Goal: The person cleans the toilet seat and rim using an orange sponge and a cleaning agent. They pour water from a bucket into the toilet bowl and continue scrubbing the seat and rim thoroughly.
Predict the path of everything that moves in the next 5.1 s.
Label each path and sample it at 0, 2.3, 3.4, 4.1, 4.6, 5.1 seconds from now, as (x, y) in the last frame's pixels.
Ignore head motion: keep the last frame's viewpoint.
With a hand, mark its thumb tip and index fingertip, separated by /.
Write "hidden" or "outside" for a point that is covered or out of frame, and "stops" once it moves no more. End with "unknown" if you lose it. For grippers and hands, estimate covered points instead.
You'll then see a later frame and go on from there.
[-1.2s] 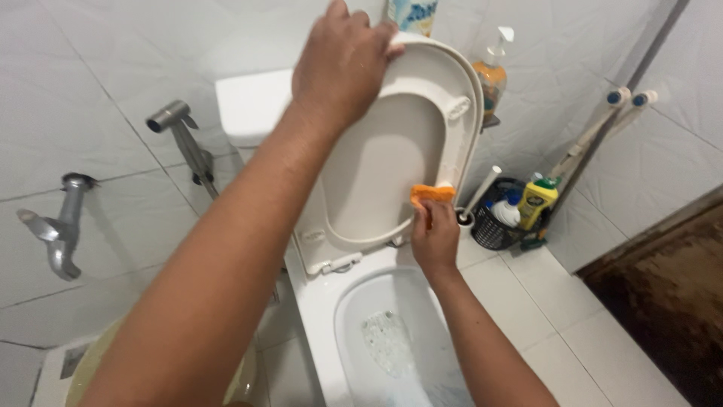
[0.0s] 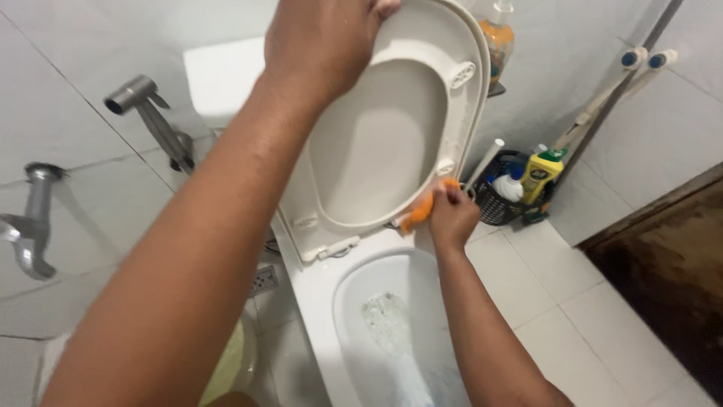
orange sponge: (427, 206) (348, 268) outside outside outside outside
cream plastic water dipper: hidden hidden (184, 380) (184, 380) (168, 385) (126, 391)
white toilet seat: (378, 138) (383, 134) (366, 159) stops
white toilet lid: (382, 130) (386, 128) (367, 151) stops
left hand: (397, 13)/(374, 10) outside outside outside outside outside
right hand: (440, 187)/(442, 187) (363, 251)/(365, 249) outside outside outside outside

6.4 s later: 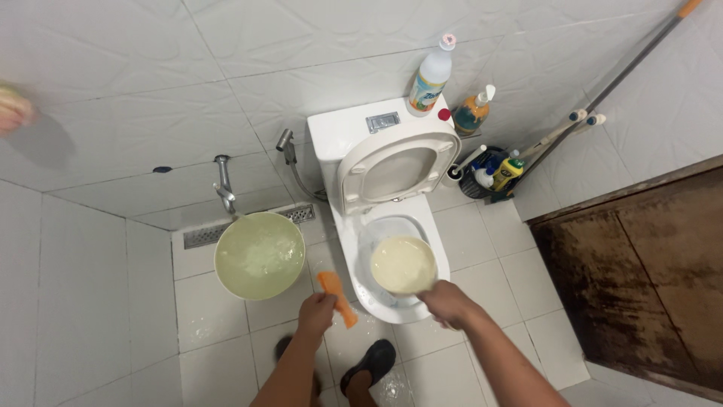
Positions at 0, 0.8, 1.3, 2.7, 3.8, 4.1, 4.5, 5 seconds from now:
orange sponge: (337, 297) (377, 233) (364, 217) (373, 230) (359, 252) (356, 247) (358, 249) (360, 254)
cream plastic water dipper: (403, 265) (438, 240) (419, 193) (472, 211) (416, 250) (412, 173) (447, 211) (400, 247)
left hand: (335, 296)/(335, 301) (371, 229)/(374, 233) (361, 214)/(358, 214) (369, 227)/(367, 227) (353, 250)/(351, 248) (349, 245)/(348, 243) (352, 249)/(349, 246) (355, 254)/(353, 252)
right hand: (420, 289)/(429, 308) (458, 272)/(461, 279) (447, 216)/(460, 232) (495, 233)/(497, 241) (441, 258)/(445, 268) (446, 193)/(448, 205) (469, 234)/(482, 250) (427, 281)/(430, 275)

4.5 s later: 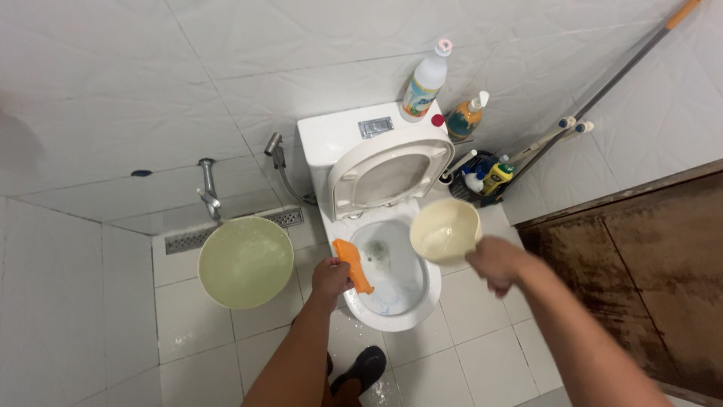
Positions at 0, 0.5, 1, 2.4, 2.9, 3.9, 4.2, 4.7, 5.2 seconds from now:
orange sponge: (354, 266) (354, 270) (375, 258) (278, 323) (217, 332) (298, 298) (336, 205) (389, 124) (403, 115)
cream plastic water dipper: (446, 232) (398, 268) (450, 236) (303, 252) (248, 294) stops
white bleach bottle: (426, 83) (426, 83) (426, 83) (426, 83) (426, 83) (426, 83) (426, 83) (432, 60) (468, 73)
chrome tap lever: (206, 197) (206, 197) (206, 197) (206, 197) (213, 198) (213, 212) stops
left hand: (347, 265)/(344, 262) (349, 270)/(347, 267) (367, 256)/(368, 255) (271, 323)/(273, 323) (208, 333)/(213, 333) (287, 296)/(290, 296) (322, 208)/(326, 206) (375, 134)/(374, 130) (389, 117)/(387, 114)
right hand: (468, 255)/(481, 272) (425, 302)/(427, 296) (438, 272)/(432, 288) (308, 286)/(317, 288) (225, 218)/(234, 190) (361, 175)/(384, 160) (424, 96)/(469, 68) (439, 56)/(450, 28) (503, 75)/(467, 38)

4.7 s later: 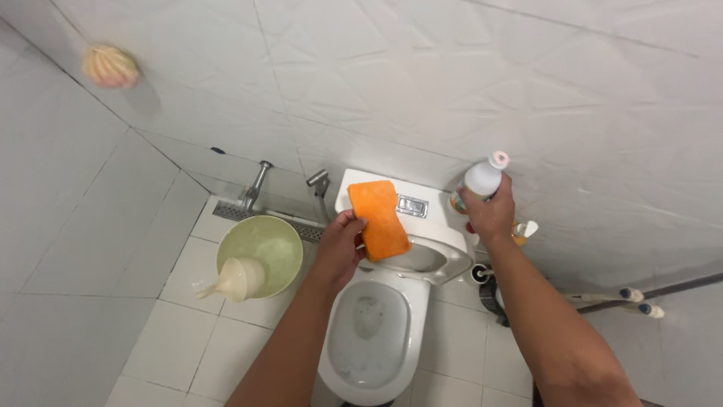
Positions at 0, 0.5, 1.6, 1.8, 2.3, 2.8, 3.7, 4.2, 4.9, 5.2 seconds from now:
orange sponge: (380, 219) (399, 219) (411, 241) (424, 254) (455, 298) (469, 342) (505, 330) (508, 333) (545, 363) (562, 395)
white bleach bottle: (480, 183) (487, 215) (472, 213) (482, 196) (467, 201) (458, 213) stops
yellow cream cleaner bottle: (524, 306) (524, 306) (524, 306) (524, 306) (524, 306) (524, 306) (535, 325) (555, 319) (632, 352) outside
left hand: (362, 221)/(366, 217) (384, 214)/(389, 210) (393, 231)/(402, 231) (407, 246)/(417, 243) (443, 291)/(446, 286) (465, 336)/(463, 329) (499, 326)/(499, 326) (501, 330)/(501, 329) (537, 361)/(536, 355) (554, 395)/(550, 384)
right hand: (459, 189)/(486, 172) (482, 240)/(464, 194) (453, 234)/(472, 194) (471, 205)/(499, 176) (469, 219)/(488, 183) (525, 341)/(538, 343) (529, 336)/(544, 327) (553, 320)/(560, 316) (648, 320)/(630, 302) outside/(616, 352)

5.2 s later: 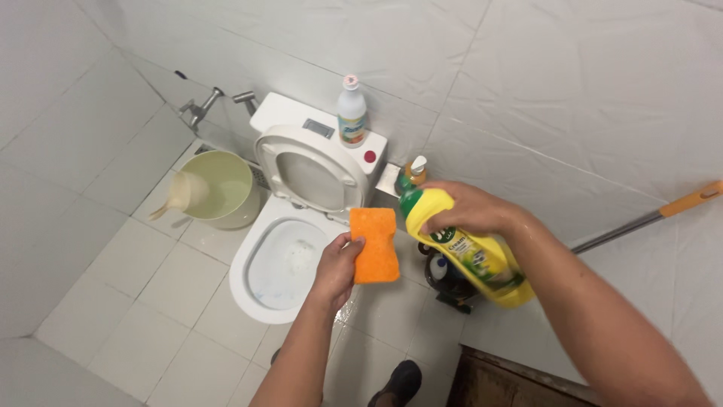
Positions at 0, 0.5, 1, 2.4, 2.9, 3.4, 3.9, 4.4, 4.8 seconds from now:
orange sponge: (375, 244) (364, 247) (365, 239) (418, 248) (410, 265) (401, 269) (392, 258) (357, 243) (339, 205)
yellow cream cleaner bottle: (469, 249) (481, 229) (477, 200) (475, 273) (465, 281) (458, 282) (450, 247) stops
left hand: (363, 239)/(368, 237) (348, 239)/(356, 237) (350, 231)/(359, 227) (416, 245)/(415, 243) (405, 262)/(407, 261) (395, 266)/(398, 265) (386, 255)/(389, 253) (346, 236)/(351, 235) (293, 188)/(300, 193)
right hand: (426, 230)/(417, 194) (406, 253)/(393, 231) (402, 240)/(388, 217) (471, 270)/(484, 254) (465, 285)/(473, 278) (460, 284)/(470, 280) (455, 270)/(460, 272) (370, 239)/(367, 234) (351, 201)/(348, 197)

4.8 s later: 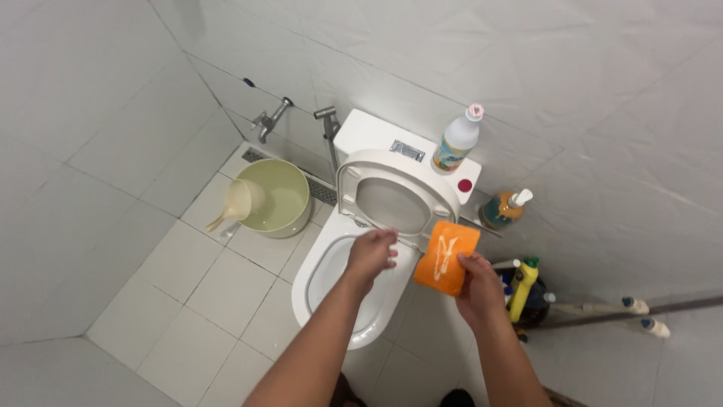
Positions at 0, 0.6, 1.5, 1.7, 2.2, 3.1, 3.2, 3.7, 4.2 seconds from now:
orange sponge: (446, 257) (461, 227) (367, 216) (339, 222) (298, 221) (352, 185) (350, 188) (347, 192) (344, 196)
white toilet seat: (393, 205) (393, 205) (377, 220) (366, 223) (355, 236) (349, 265) (349, 270) (349, 267) (344, 267)
white toilet lid: (398, 193) (398, 193) (398, 193) (398, 193) (398, 193) (408, 192) (408, 192) (411, 185) (403, 188)
left hand: (395, 234)/(397, 236) (395, 179)/(400, 183) (361, 229)/(360, 227) (350, 239)/(353, 241) (317, 249)/(313, 254) (301, 285)/(293, 288) (299, 293)/(291, 295) (299, 305)/(293, 305) (291, 310)/(284, 303)
right hand: (462, 254)/(456, 248) (473, 225)/(471, 217) (383, 227)/(373, 221) (357, 234)/(342, 229) (313, 230)/(302, 224) (352, 181)/(344, 175) (352, 183)/(343, 176) (348, 189)/(342, 180) (344, 193)/(342, 186)

